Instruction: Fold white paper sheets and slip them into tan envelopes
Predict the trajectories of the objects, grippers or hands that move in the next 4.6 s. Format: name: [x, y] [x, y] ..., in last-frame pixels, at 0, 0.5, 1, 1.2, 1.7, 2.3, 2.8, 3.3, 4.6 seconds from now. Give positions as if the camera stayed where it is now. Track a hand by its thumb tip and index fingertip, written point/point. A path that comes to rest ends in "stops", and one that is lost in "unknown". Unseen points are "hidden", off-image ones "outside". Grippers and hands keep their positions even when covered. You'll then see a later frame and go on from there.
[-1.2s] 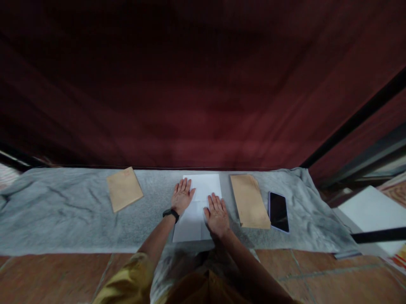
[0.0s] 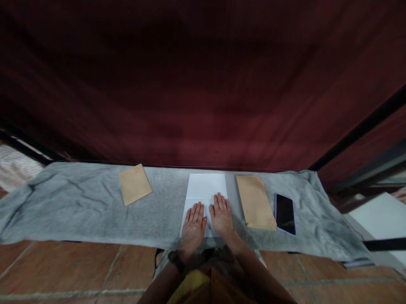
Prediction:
left hand: [203, 220]/[204, 206] [199, 223]/[201, 209] [193, 224]/[192, 210] [190, 223]/[189, 209] [203, 223]/[205, 208] [202, 219]/[203, 206] [192, 216]/[190, 204] [203, 209]/[204, 197] [194, 207]/[191, 195]
right hand: [211, 208]/[213, 197] [205, 221]/[206, 207] [216, 218]/[216, 205] [218, 218]/[219, 205] [208, 217]/[208, 204] [212, 218]/[211, 205] [219, 216]/[222, 202] [208, 209]/[208, 199] [219, 208]/[222, 195]

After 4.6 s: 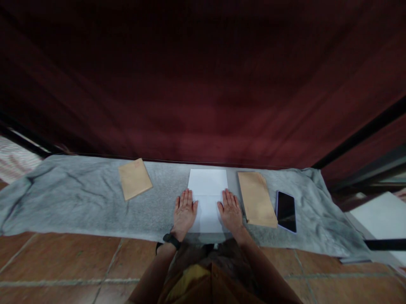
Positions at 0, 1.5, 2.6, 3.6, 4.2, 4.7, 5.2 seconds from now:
left hand: [195, 203]/[192, 191] [206, 189]/[206, 179] [206, 182]/[205, 173] [207, 178]/[204, 170] [203, 180]/[196, 172] [193, 209]/[190, 197] [188, 231]/[197, 217]
right hand: [220, 204]/[223, 192] [209, 188]/[209, 180] [210, 183]/[209, 175] [217, 178]/[220, 170] [223, 185]/[229, 177] [226, 201]/[229, 190] [232, 215]/[226, 203]

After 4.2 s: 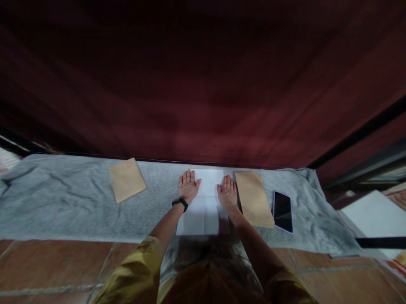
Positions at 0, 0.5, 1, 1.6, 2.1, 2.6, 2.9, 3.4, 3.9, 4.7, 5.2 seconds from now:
white paper sheet: [206, 198] [206, 198] [206, 198] [206, 198] [203, 198] [198, 194] [198, 187] [204, 197] stops
left hand: [199, 180]/[193, 172] [189, 211]/[186, 199] [184, 235]/[193, 219] [178, 234]/[190, 217] [181, 221]/[177, 207] [173, 207]/[175, 205] [182, 201]/[179, 193] [183, 206]/[181, 195] [209, 210]/[208, 197] [206, 205]/[208, 194] [196, 193]/[193, 182]
right hand: [220, 186]/[226, 177] [223, 202]/[226, 190] [229, 217]/[223, 204] [234, 223]/[222, 211] [234, 223]/[223, 208] [226, 208]/[222, 207] [220, 192]/[218, 193] [226, 202]/[227, 194] [209, 198]/[207, 189] [213, 204]/[212, 193] [215, 203]/[216, 191]

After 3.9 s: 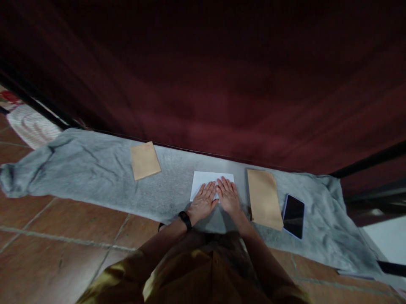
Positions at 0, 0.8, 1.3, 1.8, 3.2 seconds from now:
left hand: [217, 201]/[217, 189] [215, 196]/[218, 185] [207, 183]/[205, 172] [206, 184]/[206, 174] unknown
right hand: [218, 190]/[218, 181] [222, 196]/[222, 185] [224, 195]/[226, 184] [212, 184]/[213, 175] [213, 207]/[214, 193]

